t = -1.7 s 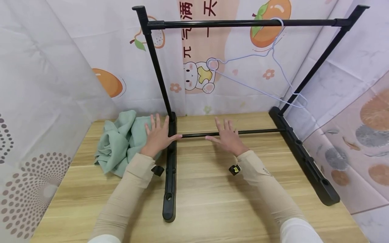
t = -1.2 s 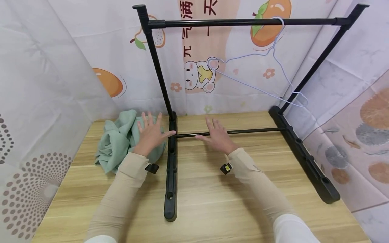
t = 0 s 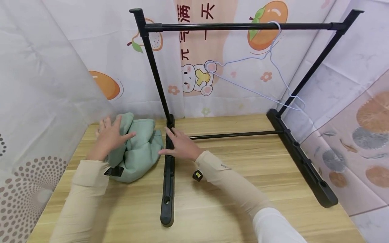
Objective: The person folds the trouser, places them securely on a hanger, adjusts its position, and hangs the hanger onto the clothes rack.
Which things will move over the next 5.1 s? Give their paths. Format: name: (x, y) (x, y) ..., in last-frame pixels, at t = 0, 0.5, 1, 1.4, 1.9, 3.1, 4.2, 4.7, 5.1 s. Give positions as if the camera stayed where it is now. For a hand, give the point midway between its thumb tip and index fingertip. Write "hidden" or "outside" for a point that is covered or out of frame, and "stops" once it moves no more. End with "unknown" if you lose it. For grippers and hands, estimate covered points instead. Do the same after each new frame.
light green trousers: (134, 148) (134, 148) (129, 148) (130, 149) (128, 150) (133, 141) (173, 161) (186, 173) (189, 172)
left hand: (124, 123) (115, 128) (118, 140) (120, 147) (121, 145) (124, 139) (165, 158) (188, 175) (195, 174)
right hand: (159, 140) (143, 145) (136, 152) (138, 158) (141, 158) (136, 144) (180, 165) (197, 185) (201, 190)

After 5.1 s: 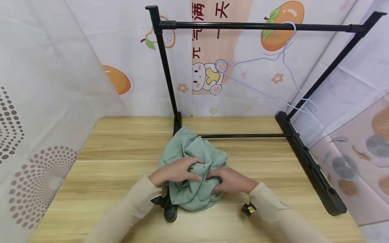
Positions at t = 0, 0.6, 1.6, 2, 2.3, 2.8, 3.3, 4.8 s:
light green trousers: (196, 170) (194, 170) (194, 171) (194, 171) (195, 170) (195, 170) (202, 167) (203, 166)
left hand: (201, 172) (182, 155) (169, 155) (170, 160) (170, 159) (169, 159) (158, 154) (137, 157)
right hand: (207, 189) (221, 171) (225, 163) (224, 165) (222, 167) (225, 167) (250, 168) (263, 153)

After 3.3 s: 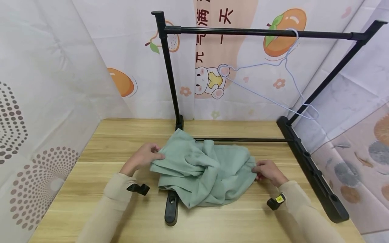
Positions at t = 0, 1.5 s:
left hand: (159, 157) (138, 159)
right hand: (252, 172) (265, 157)

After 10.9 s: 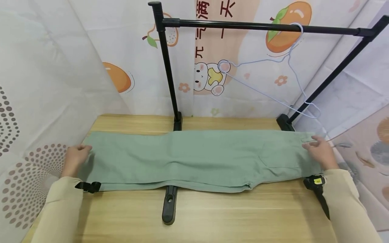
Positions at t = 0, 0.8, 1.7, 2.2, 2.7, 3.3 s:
left hand: (82, 148) (71, 175) (67, 181) (70, 179) (59, 175) (67, 186)
right hand: (311, 140) (276, 173) (267, 183) (267, 183) (274, 182) (263, 186)

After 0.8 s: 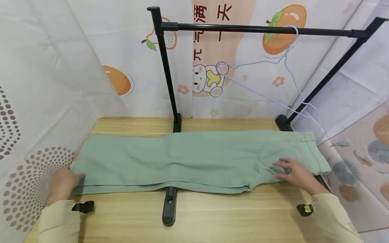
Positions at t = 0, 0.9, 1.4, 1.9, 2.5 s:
left hand: (72, 176) (68, 183) (70, 180) (60, 176) (68, 187)
right hand: (274, 173) (266, 182) (266, 182) (272, 182) (261, 186)

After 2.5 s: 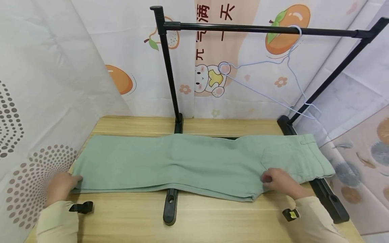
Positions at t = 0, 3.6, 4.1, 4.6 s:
right hand: (263, 187) (248, 149) (249, 151) (244, 148)

